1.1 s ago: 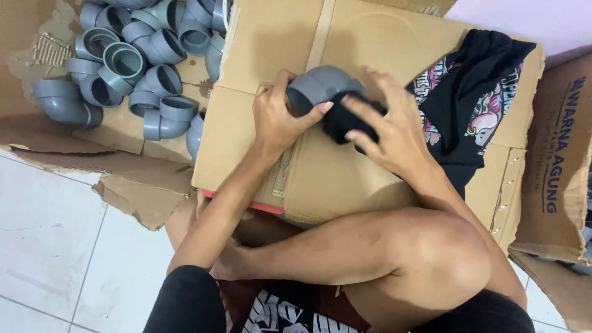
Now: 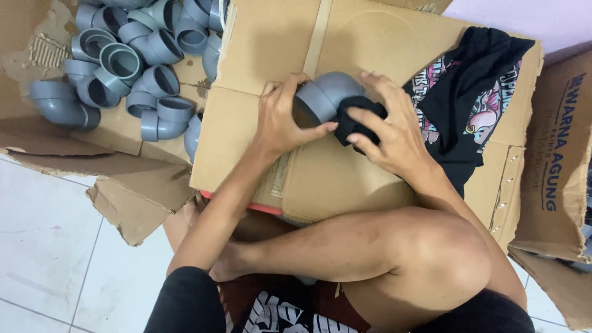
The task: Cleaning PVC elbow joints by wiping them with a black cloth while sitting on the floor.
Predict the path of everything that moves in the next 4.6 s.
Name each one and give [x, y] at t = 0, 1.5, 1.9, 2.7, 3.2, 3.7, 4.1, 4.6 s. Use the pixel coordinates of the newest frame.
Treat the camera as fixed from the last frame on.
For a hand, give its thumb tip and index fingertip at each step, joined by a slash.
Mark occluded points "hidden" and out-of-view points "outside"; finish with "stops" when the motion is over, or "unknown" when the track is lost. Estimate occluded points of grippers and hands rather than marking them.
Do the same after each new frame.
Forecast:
gray PVC elbow joint: [328, 93] [316, 85] [317, 81] [329, 90] [330, 88] [324, 90] [317, 95] [322, 96]
black cloth: [358, 120] [357, 112] [343, 125] [366, 111] [357, 117] [354, 119] [356, 116] [347, 126]
left hand: [338, 127]/[309, 82] [330, 110]/[294, 80] [324, 97]/[286, 89] [335, 117]/[314, 73] [336, 122]/[311, 74] [332, 119]/[306, 78] [328, 116]/[296, 92] [330, 121]/[305, 83]
right hand: [346, 137]/[348, 110] [355, 117]/[357, 90] [343, 130]/[336, 106] [366, 108]/[371, 87] [347, 127]/[353, 106] [341, 133]/[349, 109] [348, 123]/[354, 96] [337, 142]/[341, 116]

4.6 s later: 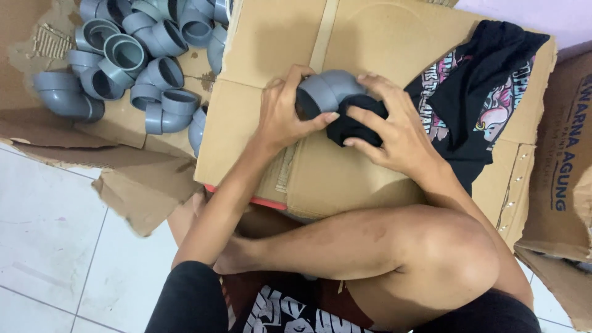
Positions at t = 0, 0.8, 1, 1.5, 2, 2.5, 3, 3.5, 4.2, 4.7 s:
gray PVC elbow joint: [329, 91] [348, 97] [351, 100] [345, 91] [344, 84] [345, 94] [347, 93] [344, 96] [348, 91] [333, 80]
black cloth: [355, 121] [355, 127] [356, 127] [378, 106] [355, 113] [365, 113] [371, 110] [372, 103] [373, 115] [360, 125]
left hand: [338, 115]/[313, 77] [344, 131]/[339, 80] [346, 135]/[342, 86] [352, 133]/[339, 63] [339, 122]/[341, 73] [344, 127]/[344, 83] [349, 128]/[342, 80] [350, 129]/[345, 81] [348, 129]/[337, 79] [342, 127]/[314, 75]
right hand: [344, 138]/[349, 111] [342, 149]/[344, 123] [347, 151]/[345, 121] [362, 114]/[385, 76] [341, 137]/[343, 103] [358, 119]/[361, 102] [384, 100]/[383, 98] [373, 102]/[378, 73] [370, 102]/[373, 90] [345, 148]/[363, 129]

